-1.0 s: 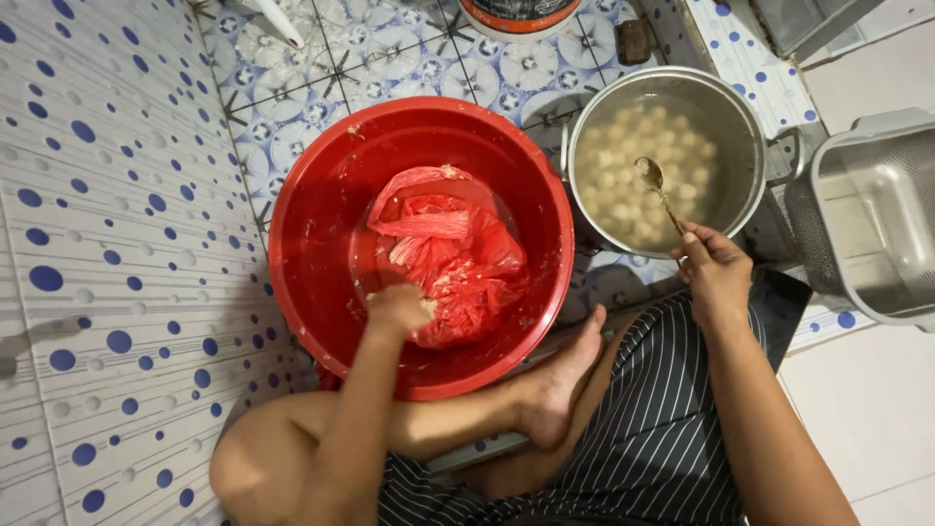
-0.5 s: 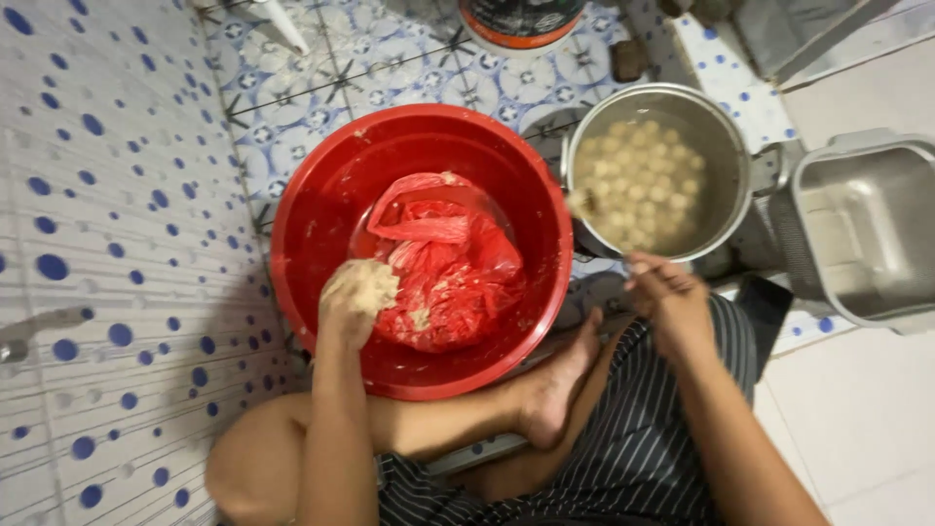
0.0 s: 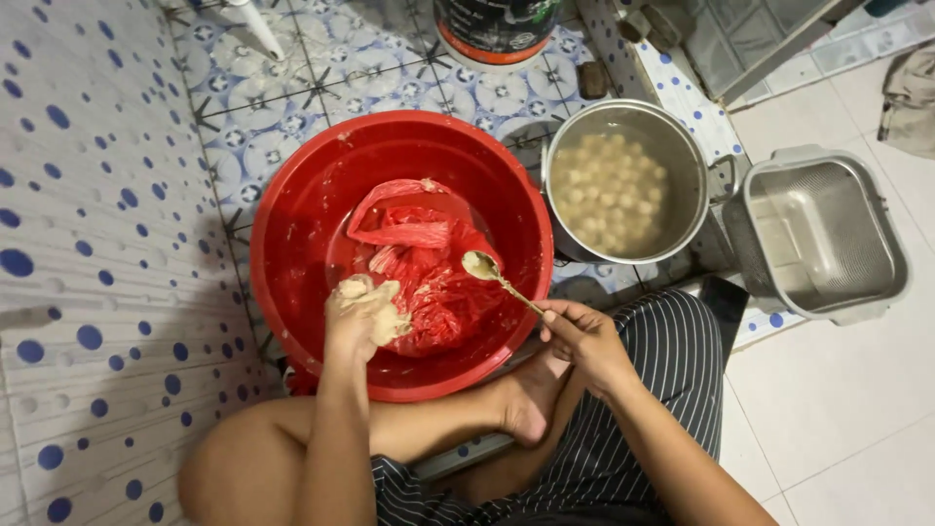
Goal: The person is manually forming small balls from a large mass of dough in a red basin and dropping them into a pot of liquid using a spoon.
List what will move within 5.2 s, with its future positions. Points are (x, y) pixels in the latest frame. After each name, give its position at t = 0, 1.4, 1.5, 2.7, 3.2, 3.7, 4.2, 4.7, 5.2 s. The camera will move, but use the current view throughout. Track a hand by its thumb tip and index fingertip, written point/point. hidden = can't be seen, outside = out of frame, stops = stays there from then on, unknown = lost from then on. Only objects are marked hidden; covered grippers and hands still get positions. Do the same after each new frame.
gold metal spoon: (508, 286) (515, 284) (513, 284) hidden outside (387, 256) (437, 265) (404, 291) (421, 305)
handful of beige dough: (380, 311) (380, 317) (380, 318) hidden (435, 306) (389, 320) (412, 313) (391, 309) (400, 304)
left hand: (396, 285)/(377, 289) (401, 297)/(389, 279) (400, 309)/(390, 281) (531, 286)/(531, 282) (450, 288)/(442, 265) (373, 301)/(377, 305) (419, 293)/(416, 278) (420, 299)/(405, 294) (416, 298)/(413, 286)
right hand: (547, 315)/(537, 303) (552, 312)/(543, 298) (550, 312)/(541, 299) (581, 23)/(555, 37) outside (464, 282)/(440, 271) (486, 297)/(475, 284) (461, 320)/(445, 307) (465, 326)/(451, 321)

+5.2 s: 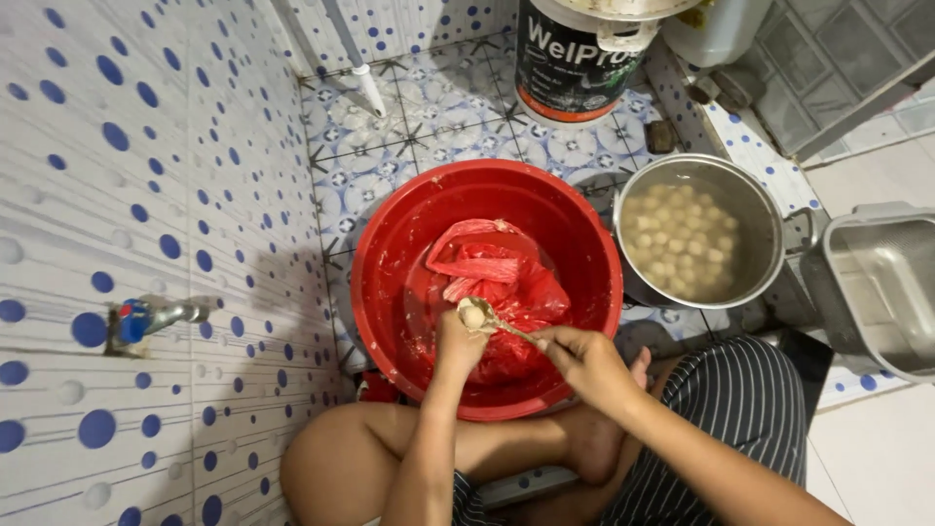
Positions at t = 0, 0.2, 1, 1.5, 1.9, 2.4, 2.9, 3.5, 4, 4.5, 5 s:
gold metal spoon: (504, 326) (516, 329) (714, 269) (534, 354) (540, 346) (545, 346) (557, 333) (556, 334) (558, 332) (556, 315) (497, 306)
handful of beige dough: (476, 330) (478, 332) (487, 340) (491, 335) (499, 319) (452, 319) (470, 325) (475, 326) (477, 325) (470, 320) (479, 327)
left hand: (491, 326)/(489, 315) (490, 324)/(488, 314) (504, 327)/(486, 332) (483, 304)/(468, 303) (534, 321)/(516, 304) (466, 305)/(452, 305) (475, 297)/(472, 300) (494, 305)/(475, 308) (488, 327)/(485, 312) (488, 302)/(484, 309) (497, 315)/(492, 311)
right hand: (545, 348)/(531, 342) (567, 344)/(554, 342) (737, 299)/(733, 292) (571, 367)/(559, 363) (571, 363)/(558, 357) (588, 364)/(575, 359) (595, 355)/(584, 351) (596, 355)/(587, 348) (599, 351)/(588, 349) (600, 342)/(587, 333) (556, 338)/(535, 319)

